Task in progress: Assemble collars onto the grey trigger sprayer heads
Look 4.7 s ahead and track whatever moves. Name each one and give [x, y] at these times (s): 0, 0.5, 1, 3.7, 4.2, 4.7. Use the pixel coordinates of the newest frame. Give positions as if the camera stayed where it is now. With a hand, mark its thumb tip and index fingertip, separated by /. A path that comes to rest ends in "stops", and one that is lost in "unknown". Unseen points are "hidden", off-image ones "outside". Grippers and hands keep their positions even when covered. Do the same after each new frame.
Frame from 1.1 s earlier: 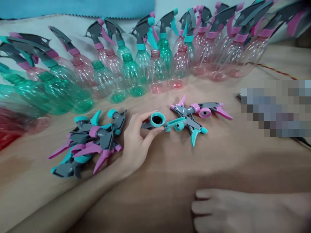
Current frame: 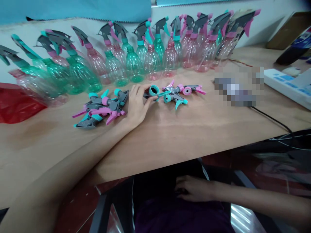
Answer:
grey sprayer head with teal trigger and collar: [155, 93] [155, 96] [158, 101] [149, 102] [128, 100] [127, 97]
small white sealing disc: [179, 192] [181, 197] [161, 94] [148, 95] [125, 96] hidden
left hand: [157, 96]/[154, 87] [159, 100]/[155, 90] [161, 105]/[158, 95] [153, 103]/[152, 97] [131, 99]/[128, 90] [158, 104]/[155, 94]
right hand: [178, 203]/[171, 193] [183, 198]/[183, 203] [162, 92]/[163, 94] [153, 95]/[153, 101] [158, 74]/[159, 82] [181, 75]/[181, 74]

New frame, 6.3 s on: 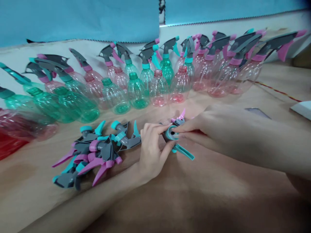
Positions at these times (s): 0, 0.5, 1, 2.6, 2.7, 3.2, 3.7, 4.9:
small white sealing disc: [173, 133] [175, 136] [177, 136] [177, 136] [176, 135] hidden hidden [186, 126]
left hand: [174, 137]/[171, 127] [178, 141]/[174, 131] [181, 141]/[174, 131] [180, 141]/[175, 133] [178, 140]/[174, 132] [175, 140]/[174, 133] [173, 139]/[174, 136] [179, 140]/[174, 125]

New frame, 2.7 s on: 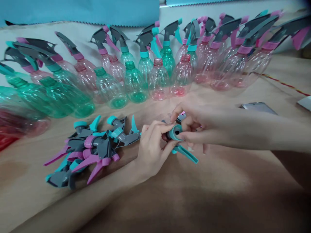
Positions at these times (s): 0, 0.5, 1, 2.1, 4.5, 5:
grey sprayer head with teal trigger and collar: [176, 137] [177, 138] [173, 135] [175, 136] [175, 138] [136, 163]
small white sealing disc: [177, 132] hidden hidden [188, 122] hidden hidden
left hand: [180, 137]/[175, 129] [176, 137]/[176, 130] [175, 136]/[176, 132] [180, 137]/[175, 121] [178, 138]/[177, 125] [131, 164]/[137, 158]
right hand: [181, 135]/[186, 135] [182, 135]/[184, 126] [182, 137]/[182, 131] [187, 122]/[188, 122] unknown

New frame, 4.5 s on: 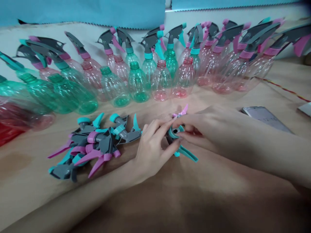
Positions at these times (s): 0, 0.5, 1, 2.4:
grey sprayer head with teal trigger and collar: [175, 137] [137, 159] [92, 163] [92, 163]
grey sprayer head with pink trigger and collar: [180, 115] [180, 115] [180, 115] [173, 151]
left hand: [178, 137]/[178, 125] [131, 160]/[137, 154] [74, 151]/[81, 129] [184, 164]/[170, 146]

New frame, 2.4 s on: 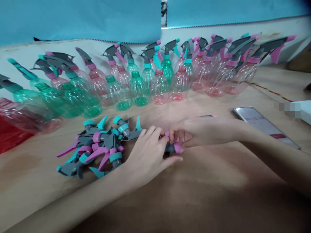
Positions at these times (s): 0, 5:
left hand: [181, 159]/[168, 144] [179, 153]/[175, 146]

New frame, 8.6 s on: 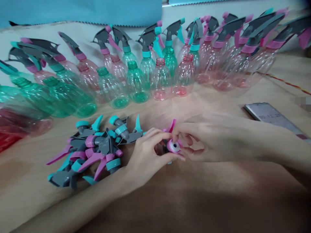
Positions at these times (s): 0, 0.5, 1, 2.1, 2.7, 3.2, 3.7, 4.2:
grey sprayer head with pink trigger and collar: [171, 146] [171, 145] [171, 144] [167, 136] [166, 141] [102, 170] [81, 183] [92, 168]
small white sealing disc: [174, 146] [175, 145] [174, 144] [170, 137] [169, 141] [105, 170] hidden hidden
left hand: [181, 156]/[176, 145] [180, 154]/[176, 143] [179, 156]/[179, 145] [174, 146]/[174, 134] [170, 150]/[174, 138] [111, 177]/[109, 164] [82, 192]/[84, 172] [95, 181]/[101, 171]

